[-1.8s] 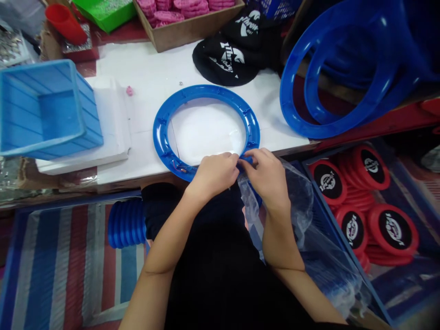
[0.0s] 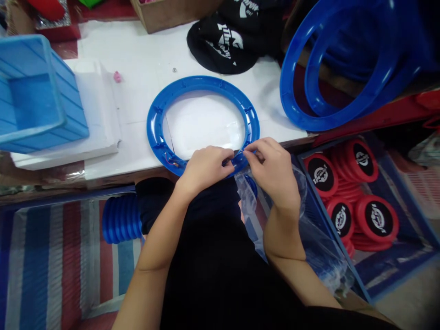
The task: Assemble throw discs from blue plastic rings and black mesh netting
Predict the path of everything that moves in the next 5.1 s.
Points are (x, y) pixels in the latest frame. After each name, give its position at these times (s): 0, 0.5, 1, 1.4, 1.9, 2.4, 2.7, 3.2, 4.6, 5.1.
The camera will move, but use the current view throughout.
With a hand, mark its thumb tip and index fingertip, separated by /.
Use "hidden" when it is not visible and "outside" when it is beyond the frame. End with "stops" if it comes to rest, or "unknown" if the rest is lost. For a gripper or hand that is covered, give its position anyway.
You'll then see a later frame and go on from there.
blue plastic ring: (203, 127) (200, 126) (197, 124) (197, 126) (199, 126) (200, 127) (199, 127) (200, 130) (249, 25) (258, 13)
left hand: (230, 163)/(229, 169) (226, 160)/(235, 153) (225, 162)/(234, 152) (226, 163)/(228, 162) (227, 168)/(230, 164) (225, 167)/(230, 164) (226, 167)/(229, 164) (240, 179)/(231, 165) unknown
right hand: (247, 152)/(245, 156) (240, 148)/(239, 152) (238, 146)/(238, 143) (239, 147)/(239, 149) (244, 148)/(234, 153) (239, 149)/(236, 147) (241, 149)/(235, 151) (243, 144)/(235, 147) outside outside

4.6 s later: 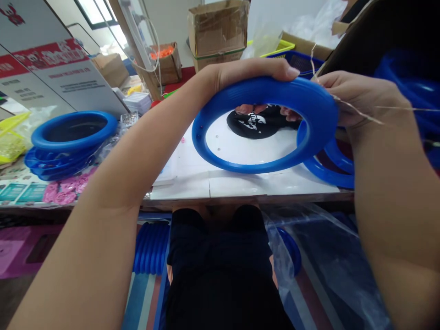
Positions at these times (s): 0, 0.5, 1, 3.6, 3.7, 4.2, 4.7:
blue plastic ring: (265, 125) (267, 123) (280, 166) (227, 165) (231, 172) (236, 170) (236, 171)
right hand: (287, 94)/(292, 110) (293, 84)/(284, 108) (326, 147)/(308, 152) (255, 198)/(255, 202) (259, 197)/(256, 200) stops

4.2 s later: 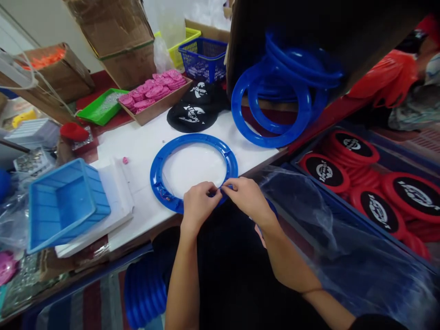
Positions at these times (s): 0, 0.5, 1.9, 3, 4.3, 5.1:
left hand: (216, 191)/(217, 196) (216, 192)/(216, 198) (221, 190)/(223, 193) (223, 190)/(225, 193) (226, 185)/(226, 183) (223, 195)/(225, 194)
right hand: (223, 187)/(221, 191) (223, 188)/(223, 193) (226, 187)/(229, 189) (228, 184)/(231, 187) (234, 185)/(236, 190) (231, 180)/(233, 182)

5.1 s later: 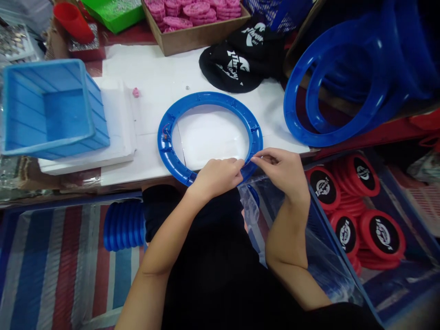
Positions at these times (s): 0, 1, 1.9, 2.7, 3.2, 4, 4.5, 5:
left hand: (237, 171)/(237, 171) (238, 169)/(238, 168) (226, 176)/(225, 181) (229, 173)/(227, 179) (229, 175)/(226, 180) (226, 178)/(223, 182) (233, 170)/(229, 175) (227, 172)/(227, 175)
right hand: (253, 159)/(253, 162) (242, 164)/(243, 169) (243, 165)/(242, 170) (238, 168)/(237, 172) (237, 170)/(236, 175) (244, 161)/(244, 166) (242, 165)/(240, 171) (253, 158)/(251, 164)

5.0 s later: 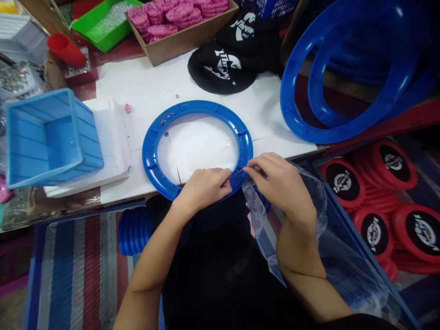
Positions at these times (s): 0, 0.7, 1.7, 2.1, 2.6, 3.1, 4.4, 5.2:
left hand: (223, 182)/(224, 184) (231, 177)/(226, 179) (225, 179)/(226, 182) stops
right hand: (247, 167)/(246, 173) (238, 168)/(239, 174) (240, 164)/(238, 164) (238, 163)/(242, 167) (240, 164)/(239, 168) (239, 163)/(240, 168) (238, 171)/(242, 173) (241, 167)/(242, 171)

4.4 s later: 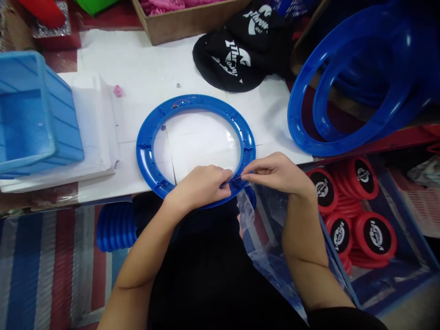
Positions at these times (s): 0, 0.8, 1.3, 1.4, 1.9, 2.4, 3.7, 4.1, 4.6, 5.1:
left hand: (224, 185)/(222, 189) (226, 184)/(225, 188) (222, 179)/(223, 182) (225, 177)/(223, 181) (223, 176)/(223, 180) (226, 175)/(225, 177) (229, 173)/(227, 175) (226, 177)/(228, 178) (227, 177)/(227, 180) (225, 181)/(222, 184)
right hand: (240, 178)/(241, 180) (241, 172)/(241, 177) (231, 177)/(236, 184) (233, 176)/(238, 183) (236, 161)/(237, 165) (235, 174)/(233, 182) (238, 169)/(239, 176) (243, 173)/(239, 176) (242, 163)/(240, 171) (240, 172)/(241, 180)

